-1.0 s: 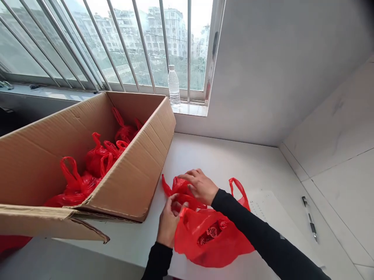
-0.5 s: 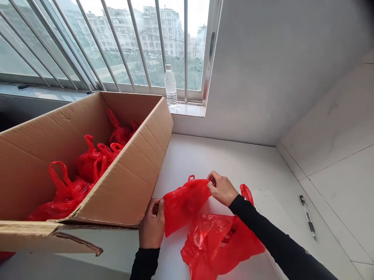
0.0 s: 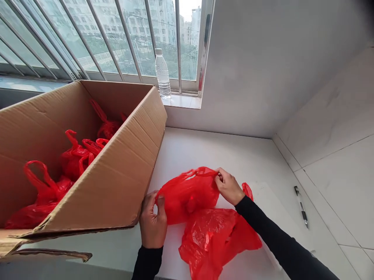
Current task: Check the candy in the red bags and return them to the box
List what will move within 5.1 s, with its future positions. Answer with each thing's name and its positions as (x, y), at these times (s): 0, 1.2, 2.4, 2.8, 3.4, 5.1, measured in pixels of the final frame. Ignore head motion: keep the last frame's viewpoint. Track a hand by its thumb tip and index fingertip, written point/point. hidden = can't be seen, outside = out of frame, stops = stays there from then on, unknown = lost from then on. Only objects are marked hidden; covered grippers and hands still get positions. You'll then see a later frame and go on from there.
red plastic bag of candy: (188, 194) (191, 204) (198, 202) (198, 202) (204, 212) (178, 214)
left hand: (163, 197)/(166, 192) (170, 212)/(171, 199) (176, 204)/(171, 198) (172, 201)/(168, 195) (189, 212)/(190, 205) (179, 182)/(190, 192)
right hand: (214, 176)/(210, 179) (209, 208)/(207, 214) (212, 200)/(207, 201) (208, 202)/(202, 202) (220, 178)/(220, 162) (194, 195)/(193, 197)

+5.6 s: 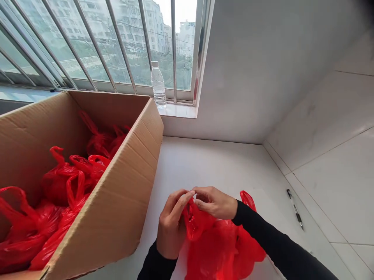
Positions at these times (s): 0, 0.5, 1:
red plastic bag of candy: (200, 226) (204, 214) (208, 219)
right hand: (195, 202)/(190, 204) (206, 193)/(205, 192) (205, 195)/(201, 192)

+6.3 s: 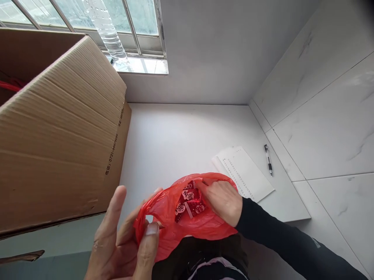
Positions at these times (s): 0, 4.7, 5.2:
red plastic bag of candy: (184, 212) (202, 194) (193, 200)
right hand: (208, 194)/(201, 193) (219, 209)/(217, 205) unknown

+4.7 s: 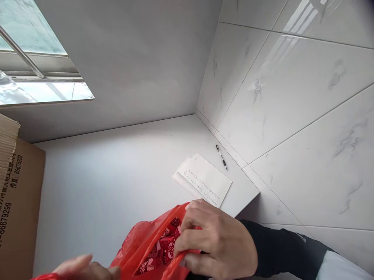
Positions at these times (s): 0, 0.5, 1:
red plastic bag of candy: (157, 249) (137, 275) outside

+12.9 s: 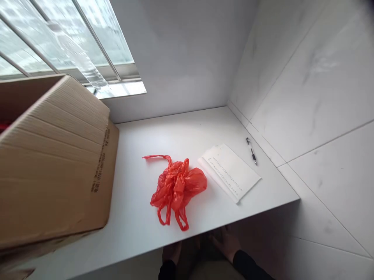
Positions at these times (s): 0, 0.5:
right hand: (213, 238)/(215, 226) (216, 250)/(212, 232)

